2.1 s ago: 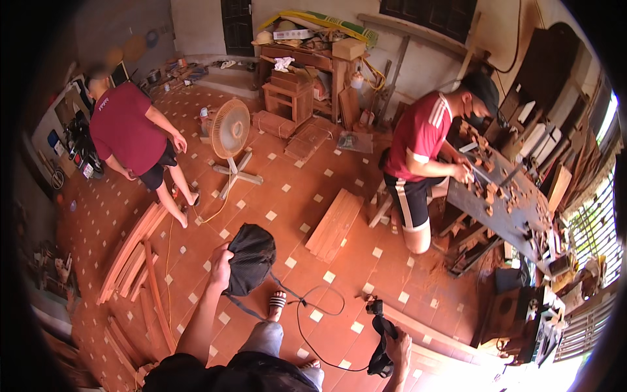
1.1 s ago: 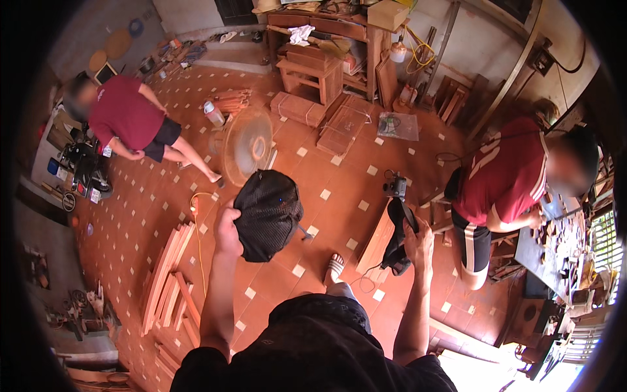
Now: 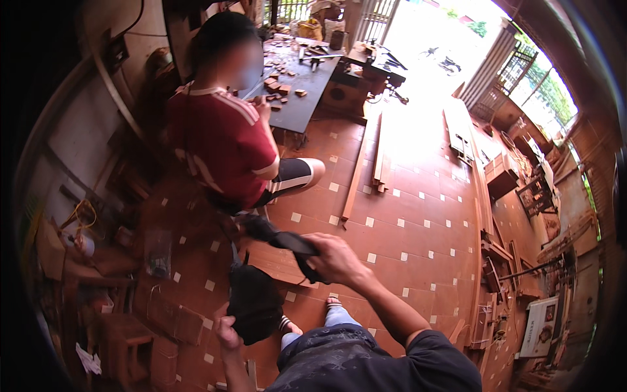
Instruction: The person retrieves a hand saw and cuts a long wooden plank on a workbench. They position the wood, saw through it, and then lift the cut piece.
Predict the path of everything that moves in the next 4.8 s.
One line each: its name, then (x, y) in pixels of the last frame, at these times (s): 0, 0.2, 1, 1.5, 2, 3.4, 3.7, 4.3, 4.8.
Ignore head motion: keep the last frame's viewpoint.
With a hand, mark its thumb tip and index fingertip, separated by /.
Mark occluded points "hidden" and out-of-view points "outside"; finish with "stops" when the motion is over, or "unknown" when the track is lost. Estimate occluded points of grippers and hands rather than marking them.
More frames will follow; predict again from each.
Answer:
black cap: (255, 302) (297, 284) (407, 171) (427, 108) (420, 99) (391, 52) (390, 56) (390, 60) (388, 62)
black head-strap camera rig: (279, 240) (383, 215) (513, 156) (504, 85) (452, 45) (386, 60) (388, 53) stops
black cable: (350, 276) (347, 268) (497, 183) (486, 117) (445, 68) hidden hidden hidden hidden
left hand: (230, 319)/(240, 301) (273, 292)/(288, 278) (397, 165)/(395, 161) (421, 104)/(419, 101) (416, 99)/(416, 99) (390, 51)/(389, 53) (393, 55)/(391, 56) (395, 62)/(386, 56) (379, 54)/(377, 60)
right hand: (308, 254)/(302, 238) (397, 223)/(396, 209) (518, 151)/(519, 150) (512, 81)/(510, 82) (459, 40)/(453, 41) (389, 64)/(387, 63) (389, 52)/(386, 53) (387, 56)/(384, 55) (380, 53)/(379, 54)

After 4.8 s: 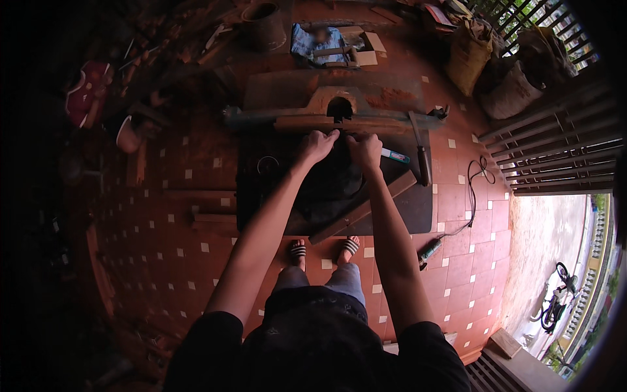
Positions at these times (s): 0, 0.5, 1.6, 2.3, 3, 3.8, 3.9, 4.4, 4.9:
black cap: (331, 174) (329, 182) (328, 187) (328, 189) (328, 185) (331, 179) (336, 175) stops
black head-strap camera rig: (351, 145) (351, 145) (357, 157) (354, 156) (352, 158) (355, 149) hidden hidden hidden
left hand: (338, 134)/(326, 141) (340, 134)/(332, 129) (327, 175)/(348, 158) (337, 199)/(336, 176) (329, 192)/(328, 169) (303, 196)/(299, 194) (302, 196)/(297, 195) (295, 191)/(292, 185) (243, 203)/(244, 188)
right hand: (349, 136)/(356, 139) (348, 155)/(354, 151) (359, 194)/(359, 189) (354, 191)/(355, 189) (359, 182)/(358, 184) (351, 162)/(354, 163) (371, 148)/(374, 149) (382, 140)/(386, 142) (378, 154)/(384, 147)

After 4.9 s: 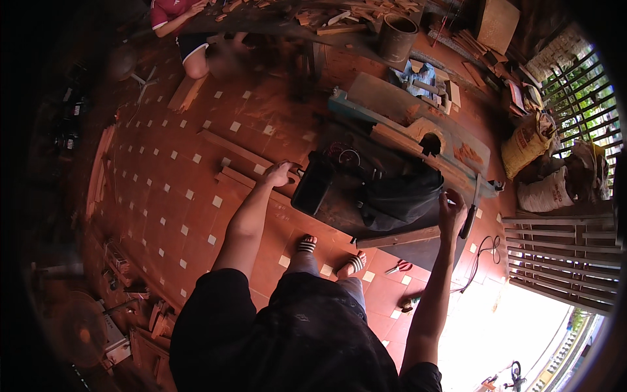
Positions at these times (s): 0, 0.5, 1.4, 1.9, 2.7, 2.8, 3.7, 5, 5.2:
black cable: (299, 171) (286, 164) (357, 218) (490, 275) (409, 238) (414, 238) (425, 152) hidden hidden
left hand: (291, 179)/(299, 166) (282, 161)/(275, 163) (387, 129)/(396, 136) (429, 169)/(430, 181) (356, 166)/(354, 171) (355, 175)/(352, 180) (383, 171)/(377, 167) (278, 179)/(277, 178) (258, 206)/(258, 207)
right hand: (444, 193)/(449, 190) (398, 200)/(401, 195) (340, 303)/(336, 302) (482, 351)/(477, 348) (438, 244)/(437, 242) (442, 244)/(441, 242) (464, 173)/(462, 164) (352, 317)/(351, 316) (341, 328)/(342, 327)

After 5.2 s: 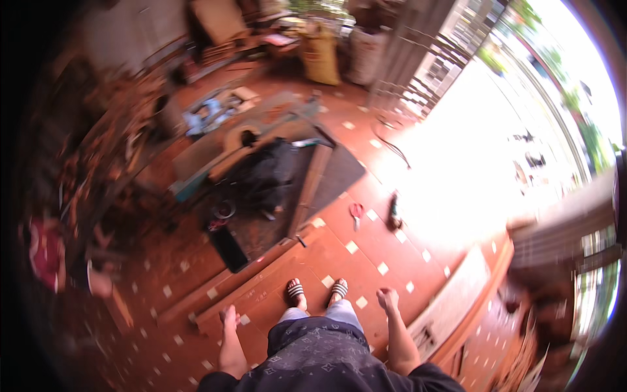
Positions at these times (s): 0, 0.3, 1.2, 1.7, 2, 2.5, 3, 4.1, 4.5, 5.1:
left hand: (235, 305)/(236, 306) (264, 317)/(262, 316) (394, 261)/(393, 261) (477, 252)/(473, 247) (484, 270)/(483, 263) (505, 286)/(508, 275) (507, 299)/(507, 297) (509, 329)/(507, 329) (494, 359)/(493, 358) outside
right hand: (379, 291)/(380, 290) (393, 330)/(393, 329) (412, 341)/(409, 342) (466, 315)/(465, 319) (481, 310)/(477, 315) (486, 302)/(480, 305) (490, 298)/(484, 298) (502, 322)/(500, 318) (491, 335)/(491, 332) (467, 365)/(467, 358)

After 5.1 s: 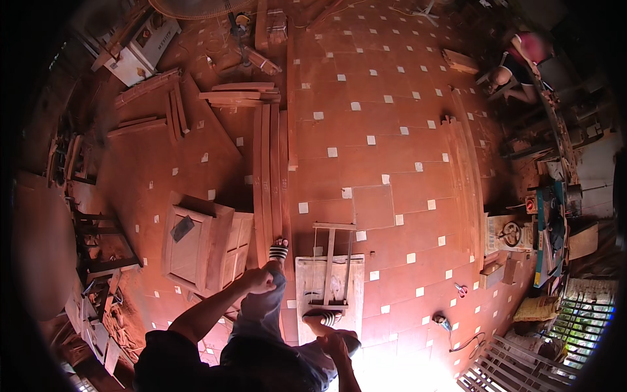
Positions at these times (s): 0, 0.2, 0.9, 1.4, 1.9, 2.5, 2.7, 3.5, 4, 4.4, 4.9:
wooden frame saw: (331, 267) (331, 267) (331, 267) (331, 267) (331, 267) (331, 267) (331, 267) (326, 262) (346, 267) (391, 263) (393, 255)
long wooden plank: (292, 98) (292, 98) (284, 121) (295, 130) (297, 127) (302, 132) (302, 142) (314, 181) (314, 204) (332, 248) (328, 245)
left hand: (274, 288)/(266, 286) (278, 236)/(273, 234) (288, 167)/(281, 164) (303, 171)/(300, 170) (303, 169)/(304, 169) (313, 191)/(311, 190) (312, 200)/(307, 200) (316, 233)/(309, 230) (321, 253)/(319, 251) (337, 294)/(327, 289) (330, 294)/(318, 292)
right hand: (320, 340)/(327, 343) (327, 308)/(331, 310) (383, 314)/(388, 314) (364, 313)/(369, 315) (362, 306)/(367, 309) (375, 328)/(378, 329) (358, 312)/(361, 310) (331, 306)/(333, 301) (344, 310)/(348, 303) (373, 290)/(379, 287) (370, 280)/(374, 278)

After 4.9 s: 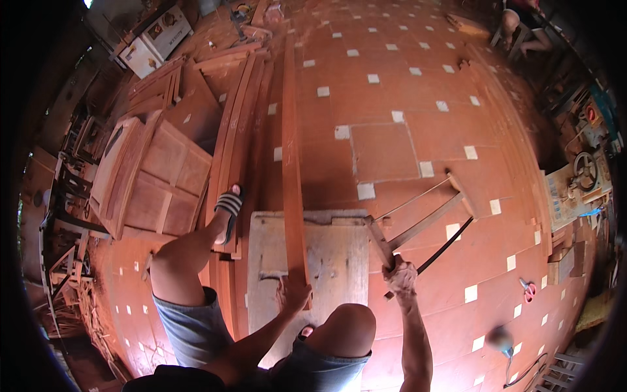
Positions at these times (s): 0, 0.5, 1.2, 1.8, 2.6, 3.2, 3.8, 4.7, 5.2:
wooden frame saw: (426, 223) (367, 176) (362, 174) (352, 177) (356, 154) (354, 108) hidden hidden hidden
long wooden plank: (292, 171) (289, 145) (293, 138) (283, 142) (293, 111) (291, 102) (291, 102) (291, 102) hidden
left hand: (308, 288)/(288, 281) (310, 283)/(292, 277) (311, 283)/(288, 274) (312, 282)/(288, 271) (324, 251)/(310, 259) (180, 159)/(172, 169) (331, 37)/(329, 47) outside outside
right hand: (383, 266)/(391, 263) (363, 241)/(367, 226) (361, 238)/(365, 228) (368, 254)/(377, 239) (377, 198)/(390, 180) (536, 219)/(541, 226) (457, 7)/(457, 9) outside outside

